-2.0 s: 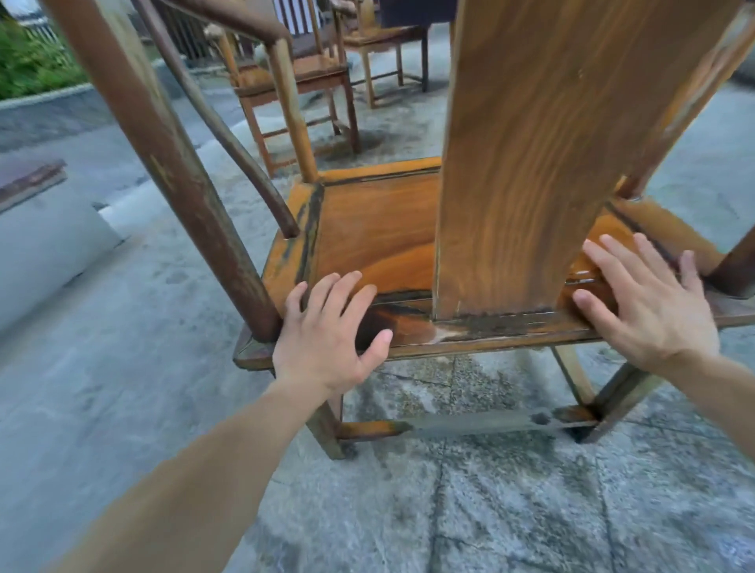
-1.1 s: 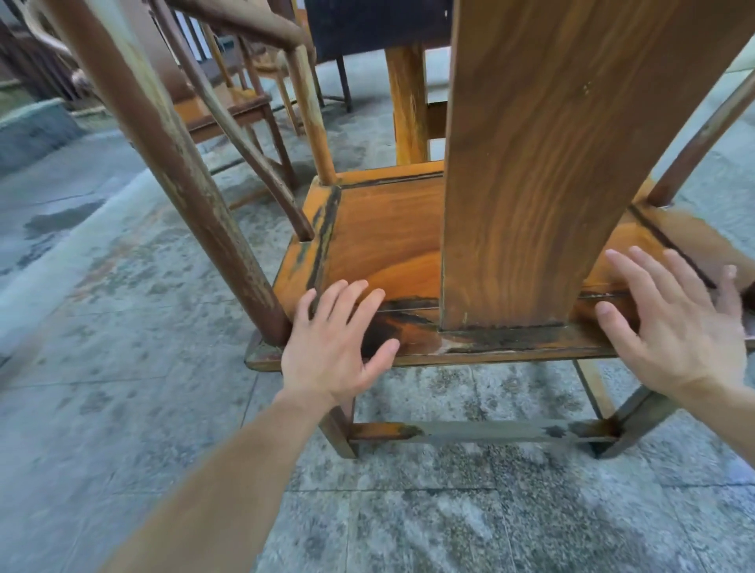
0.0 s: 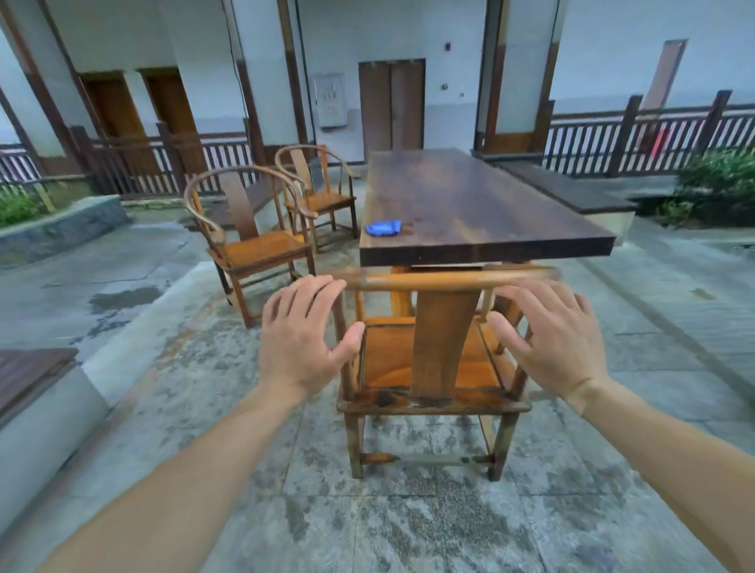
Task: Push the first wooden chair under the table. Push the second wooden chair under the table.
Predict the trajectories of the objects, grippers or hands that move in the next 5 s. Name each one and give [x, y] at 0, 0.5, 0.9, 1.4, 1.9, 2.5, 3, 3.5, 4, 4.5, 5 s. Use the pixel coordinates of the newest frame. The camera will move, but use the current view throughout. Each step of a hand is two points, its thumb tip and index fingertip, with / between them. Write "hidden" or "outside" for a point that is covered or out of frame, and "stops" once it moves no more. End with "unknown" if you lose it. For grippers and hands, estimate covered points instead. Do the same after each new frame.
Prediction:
left hand: [350, 313]/[335, 278] outside unknown
right hand: [496, 306]/[499, 288] [748, 35]/[681, 37] outside [58, 91]/[100, 75] outside [19, 131]/[37, 122] [61, 136]/[71, 130] [54, 158]/[66, 156] [85, 157]/[96, 158] [105, 149]/[113, 149] [106, 147]/[115, 147]

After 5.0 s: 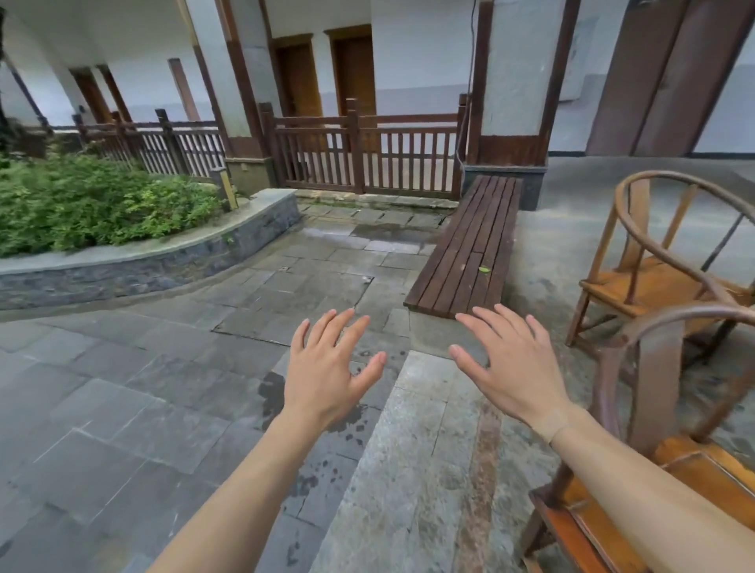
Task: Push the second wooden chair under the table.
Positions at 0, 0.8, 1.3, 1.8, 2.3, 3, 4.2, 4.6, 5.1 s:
wooden armchair with curved back: [678, 484] [678, 484] [678, 484] [678, 484] [678, 484] [678, 484] [676, 497] [684, 502] [709, 543]
left hand: [380, 349]/[365, 320] [427, 209]/[421, 203] [478, 185]/[480, 180] [577, 196]/[591, 193] [666, 234]/[694, 239] [650, 288]/[668, 298] [660, 458]/[685, 469] [666, 461]/[690, 472] [675, 487]/[694, 493]
right hand: [455, 343]/[460, 315] [467, 207]/[475, 202] [514, 191]/[528, 191] [602, 207]/[626, 212] [678, 251]/[708, 267] [622, 287]/[630, 302] [600, 486]/[603, 507] [603, 492]/[606, 514] [628, 542]/[632, 564]

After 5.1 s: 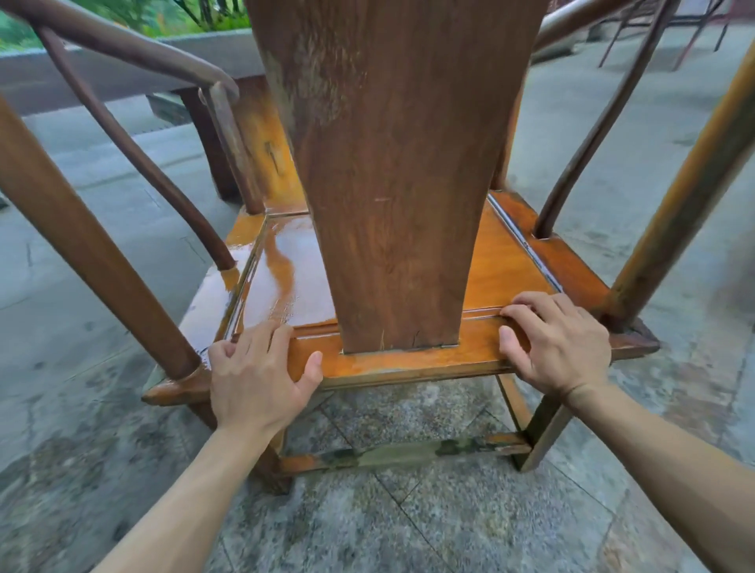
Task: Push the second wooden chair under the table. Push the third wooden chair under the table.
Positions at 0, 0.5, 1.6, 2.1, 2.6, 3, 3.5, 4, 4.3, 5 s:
wooden armchair with curved back: [389, 266] [362, 241] [345, 198] stops
left hand: [312, 348]/[286, 340] [320, 309]/[290, 310] [356, 260]/[324, 262] [386, 202]/[336, 202] unknown
right hand: [504, 320]/[512, 310] [471, 257]/[471, 249] [439, 201]/[433, 190] [489, 156]/[471, 157] unknown

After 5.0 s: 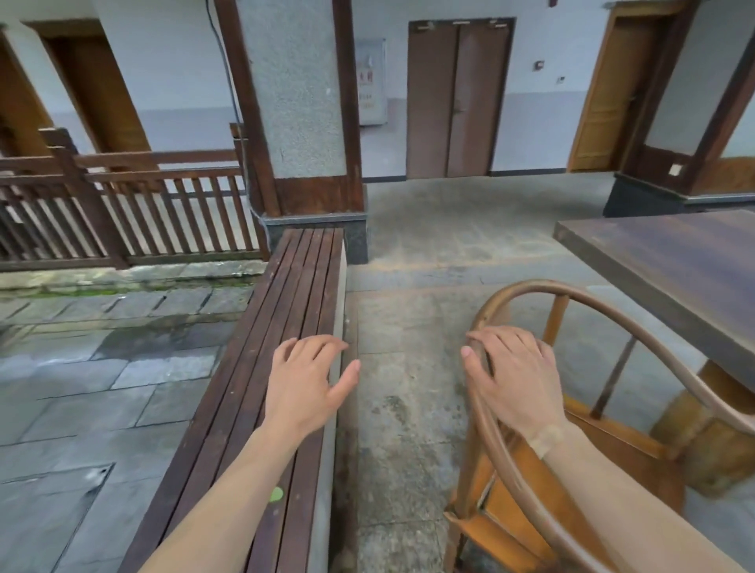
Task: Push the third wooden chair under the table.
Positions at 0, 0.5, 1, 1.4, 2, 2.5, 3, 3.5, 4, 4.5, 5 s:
wooden armchair with curved back: [578, 473] [578, 473] [578, 473] [578, 473] [578, 473] [578, 473] [578, 473] [578, 473] outside outside outside
left hand: [352, 360]/[343, 349] [334, 247]/[332, 245] [407, 201]/[403, 201] [481, 194]/[484, 194] [520, 218]/[534, 222] [500, 242]/[514, 248] [492, 345]/[503, 350] [503, 402]/[522, 407] [507, 414]/[529, 414] [507, 415]/[530, 414] [513, 428]/[534, 426]
right hand: [468, 350]/[472, 341] [403, 238]/[411, 238] [439, 207]/[446, 209] [505, 202]/[515, 206] [517, 231]/[530, 243] [474, 258]/[482, 272] [465, 370]/[468, 382] [473, 440]/[481, 455] [495, 447]/[501, 465] [494, 450]/[497, 470] [504, 469]/[509, 491]

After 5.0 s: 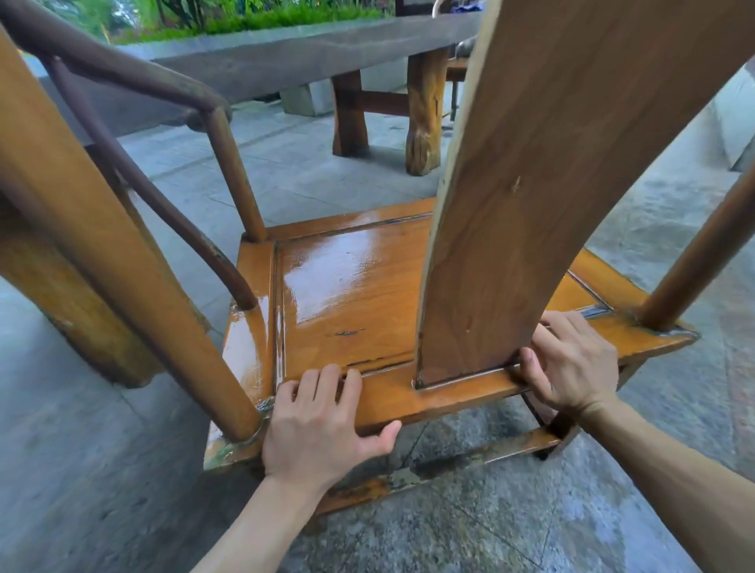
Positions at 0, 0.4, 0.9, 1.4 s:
wooden armchair with curved back: [413, 289] [450, 232] [488, 211] [530, 165]
left hand: [391, 412]/[340, 382] [421, 345]/[369, 333] [468, 296]/[415, 296] [479, 270]/[438, 271]
right hand: [525, 336]/[529, 329] [522, 282]/[526, 276] [527, 235]/[524, 229] [519, 210]/[516, 209]

